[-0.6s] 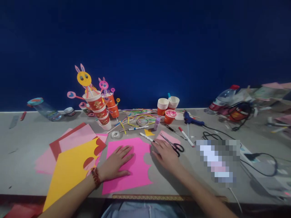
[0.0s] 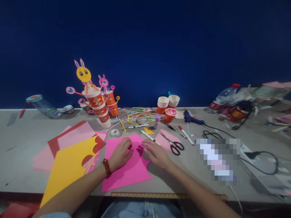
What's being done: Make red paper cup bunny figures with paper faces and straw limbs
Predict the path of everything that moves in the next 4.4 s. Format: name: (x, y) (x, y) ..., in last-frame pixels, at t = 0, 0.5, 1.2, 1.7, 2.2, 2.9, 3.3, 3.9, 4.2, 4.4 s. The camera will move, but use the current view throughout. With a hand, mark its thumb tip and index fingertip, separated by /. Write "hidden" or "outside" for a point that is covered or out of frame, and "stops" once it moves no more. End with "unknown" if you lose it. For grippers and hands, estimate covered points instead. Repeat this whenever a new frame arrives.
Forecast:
coiled white strip: (142, 119) (142, 119) (142, 119) (142, 119) (136, 118) (125, 115) (121, 127) stops
left hand: (133, 148)/(134, 147) (127, 142)/(128, 141) (131, 146)/(134, 145) (136, 155)/(138, 148) (140, 126)/(142, 127) (124, 122)/(126, 122) (121, 131)/(124, 130) (131, 129)/(133, 130) (135, 125)/(133, 126) (137, 121)/(135, 122)
right hand: (146, 148)/(141, 144) (132, 133)/(129, 128) (147, 178)/(143, 176) (154, 143)/(149, 139) (156, 141)/(151, 139) stops

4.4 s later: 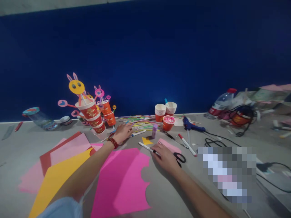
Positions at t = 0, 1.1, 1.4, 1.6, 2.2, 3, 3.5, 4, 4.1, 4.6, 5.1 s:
pale pink straw: hidden (138, 133) (142, 156) (140, 155) (138, 160) (140, 150) hidden hidden hidden hidden hidden
light blue straw: hidden hidden hidden hidden hidden hidden (152, 161) (150, 151) (147, 156) (147, 160) (147, 160)
left hand: (134, 130)/(132, 132) (130, 137)/(132, 135) (132, 155)/(134, 156) (128, 154)/(129, 156) (131, 124)/(131, 125) unknown
right hand: (154, 152)/(150, 150) (151, 153)/(150, 147) (154, 152)/(150, 153) (155, 151)/(152, 152) (159, 146)/(155, 149) (160, 146)/(156, 147) (155, 156)/(151, 147) (159, 151)/(154, 149) (157, 152)/(154, 151) (155, 155)/(152, 157) (153, 156)/(150, 158)

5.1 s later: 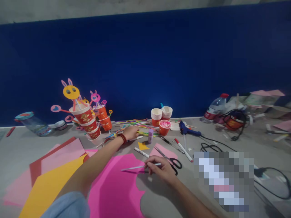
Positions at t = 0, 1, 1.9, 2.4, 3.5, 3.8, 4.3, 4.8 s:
light blue straw: (141, 167) (161, 171) (151, 171) (151, 176) (152, 173) (156, 170) (152, 172) (153, 168)
pale whitish straw: hidden (129, 134) (146, 168) (142, 172) (152, 181) (162, 177) (150, 181) (160, 188)
pair of yellow straws: hidden (128, 130) (125, 162) (135, 155) (133, 170) (124, 164) (126, 168) (120, 167)
left hand: (141, 133)/(138, 132) (126, 135)/(124, 140) (123, 160)/(119, 166) (138, 155)/(138, 153) (141, 160)/(136, 162) (131, 155)/(128, 158) (139, 154)/(135, 156) (132, 152)/(128, 156)
right hand: (147, 162)/(145, 165) (157, 149)/(154, 152) (139, 152)/(144, 156) (137, 158)/(142, 162) (140, 157)/(144, 161) (148, 152)/(153, 155) (142, 157)/(146, 161) (142, 156)/(145, 159)

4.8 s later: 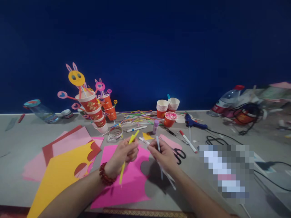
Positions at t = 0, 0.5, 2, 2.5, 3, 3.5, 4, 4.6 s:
light blue straw: (160, 156) (157, 151) hidden (246, 217) (207, 188) (171, 160) (151, 161) (141, 156)
pair of yellow straws: (127, 154) (123, 155) (128, 167) (127, 167) (127, 171) (126, 159) (129, 166) (128, 156)
left hand: (139, 140)/(135, 144) (137, 144)/(132, 148) (143, 156)/(140, 160) (141, 157)/(138, 160) (141, 157)/(139, 161) (136, 143)/(137, 150) (139, 152)/(142, 162) (128, 140)/(137, 140)
right hand: (148, 144)/(151, 148) (144, 148)/(145, 149) unknown

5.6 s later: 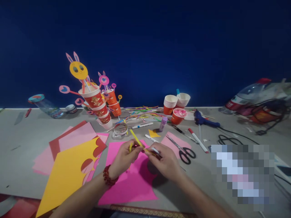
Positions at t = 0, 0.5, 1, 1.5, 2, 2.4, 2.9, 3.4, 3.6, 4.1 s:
light blue straw: (156, 151) (156, 152) (156, 151) (155, 149) (153, 149) (152, 151) (144, 160) (147, 158) (146, 159) (150, 151)
pair of yellow straws: (137, 143) (136, 147) (136, 147) (137, 146) (138, 147) (137, 147) (131, 147) (127, 144) (126, 143) (125, 141)
left hand: (144, 145)/(143, 150) (142, 146)/(142, 148) (145, 150)/(144, 151) (144, 146)/(143, 150) (144, 145)/(140, 150) (143, 145)/(139, 150) (134, 135)/(133, 139) (127, 132)/(126, 136) (125, 131)/(125, 135) (123, 131)/(124, 133)
right hand: (147, 150)/(151, 157) (147, 152)/(149, 159) (146, 152)/(150, 158) (146, 152)/(150, 158) (145, 151)/(151, 158) (146, 152)/(149, 158) (136, 167)/(145, 168) (138, 161)/(148, 168) (139, 159)/(150, 168) (143, 158)/(144, 153)

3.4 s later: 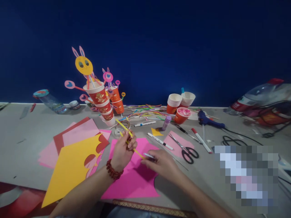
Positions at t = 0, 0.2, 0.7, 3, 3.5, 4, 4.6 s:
light blue straw: (150, 156) (149, 157) (153, 150) (173, 142) (170, 159) (170, 161) (162, 170)
pair of yellow straws: (130, 142) (130, 140) (128, 138) hidden (157, 150) (151, 160) (149, 157)
right hand: (141, 159)/(151, 166) (142, 157)/(153, 166) (146, 156)/(147, 151) (160, 141)/(159, 142) (155, 141)/(157, 144) (153, 140)/(153, 146) (157, 135)/(148, 138)

